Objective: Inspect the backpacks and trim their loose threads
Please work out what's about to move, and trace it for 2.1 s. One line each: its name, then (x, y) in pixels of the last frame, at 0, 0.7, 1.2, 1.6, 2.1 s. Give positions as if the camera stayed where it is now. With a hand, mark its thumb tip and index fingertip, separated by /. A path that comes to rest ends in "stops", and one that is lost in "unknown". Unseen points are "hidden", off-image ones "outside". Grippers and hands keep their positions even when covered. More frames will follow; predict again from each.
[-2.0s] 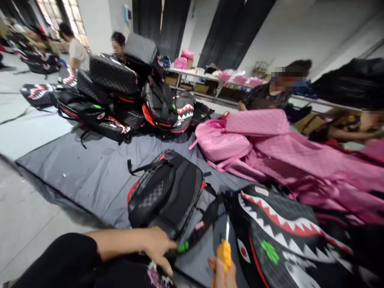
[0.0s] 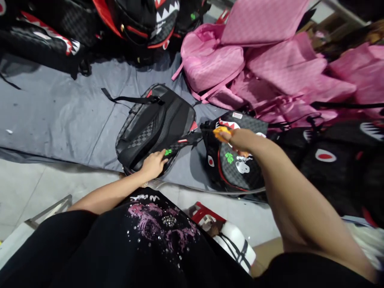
yellow air blow gun: (222, 133) (192, 182) (161, 173) (166, 183) (174, 182)
black checkered shark backpack: (156, 130) (162, 131) (163, 128) stops
left hand: (165, 160)/(165, 152) (152, 146)/(150, 137) (131, 133)/(138, 139) (130, 130)/(145, 136) (130, 129)/(147, 136)
right hand: (212, 138)/(220, 152) (194, 181)/(193, 188) (159, 178)/(161, 178) (165, 186)/(167, 185) (171, 183)/(172, 185)

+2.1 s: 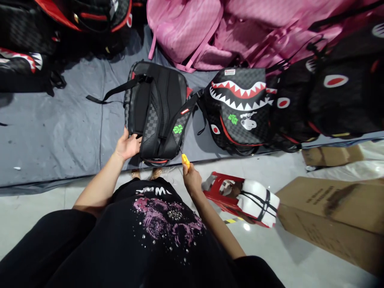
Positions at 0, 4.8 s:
black checkered shark backpack: (157, 112) (152, 99)
left hand: (126, 128)/(145, 128) (143, 81)/(137, 97)

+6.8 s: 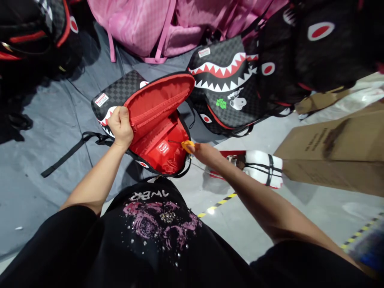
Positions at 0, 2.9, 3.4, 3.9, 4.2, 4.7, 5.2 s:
yellow air blow gun: (188, 146) hidden hidden (197, 140) (197, 146) (161, 121) (137, 138)
black checkered shark backpack: (146, 122) (255, 58) stops
black checkered shark backpack: (27, 30) (27, 30) outside (118, 145) (136, 157) (137, 163) (136, 157)
left hand: (123, 108)/(124, 122) (59, 57)/(47, 55) (15, 27)/(9, 30) (119, 165)/(124, 171) (118, 180)/(101, 181) (106, 183)/(121, 175) (115, 180)/(131, 178)

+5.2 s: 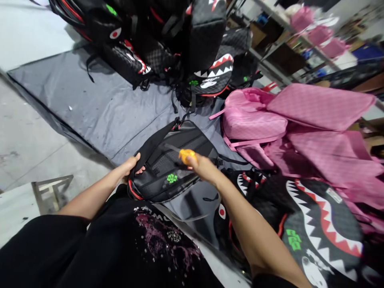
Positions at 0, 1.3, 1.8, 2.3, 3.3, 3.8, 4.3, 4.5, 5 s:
yellow air blow gun: (188, 156) (251, 187) (193, 220) (176, 199) (185, 233) (166, 218) (179, 221) (182, 225) (182, 223)
black checkered shark backpack: (171, 162) (194, 164) (193, 163) (199, 161) (201, 155) (203, 158) (267, 175) (219, 162) (202, 154)
left hand: (140, 154)/(146, 166) (184, 178)/(187, 168) (154, 150)/(154, 153) (162, 151)/(163, 160) (169, 148)/(175, 159) (168, 186)/(178, 175) (214, 176)/(217, 149) (178, 189)/(179, 178) (175, 192)/(191, 178)
right hand: (191, 156)/(189, 156) (238, 194)/(236, 196) (192, 224)/(194, 226) (177, 205)/(178, 207) (180, 230)/(179, 233) (164, 220)/(164, 222) (175, 224)/(176, 219) (181, 228)/(178, 223) (182, 226)/(177, 223)

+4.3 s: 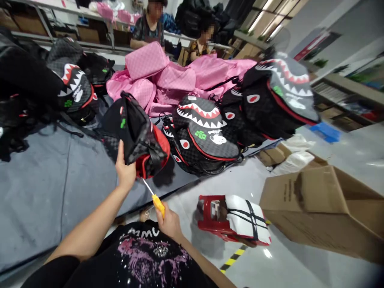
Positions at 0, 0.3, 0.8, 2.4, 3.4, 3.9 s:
yellow air blow gun: (158, 205) (164, 203) (164, 201) hidden (145, 180) (139, 186)
black checkered shark backpack: (133, 136) (125, 149) (116, 153) (132, 163) (125, 151) (123, 157)
left hand: (134, 159)/(115, 144) (133, 190)/(128, 182) (141, 191)/(138, 171) (118, 145)/(116, 152) (135, 151)/(127, 156) (140, 150)/(129, 154)
right hand: (157, 211)/(157, 206) (164, 207)/(162, 206) (165, 204)/(163, 205) (141, 157)/(145, 158) (142, 171)/(135, 181) (137, 180)/(141, 188)

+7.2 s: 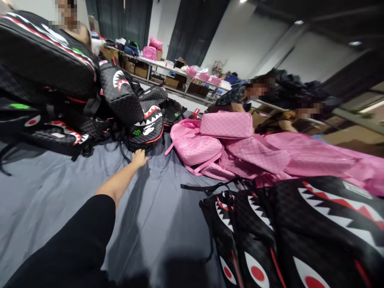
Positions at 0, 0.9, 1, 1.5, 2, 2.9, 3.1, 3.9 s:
yellow air blow gun: hidden outside outside outside (172, 270) outside outside outside
black checkered shark backpack: (147, 126) (192, 250) (187, 256) (155, 278) (156, 270) (162, 281) (165, 270) (166, 251)
left hand: (148, 159)/(146, 154) (138, 218)/(135, 231) (116, 223)/(114, 239) (124, 280)/(125, 241) (111, 235)/(121, 257) outside (145, 271)/(147, 270) (116, 243)/(122, 248)

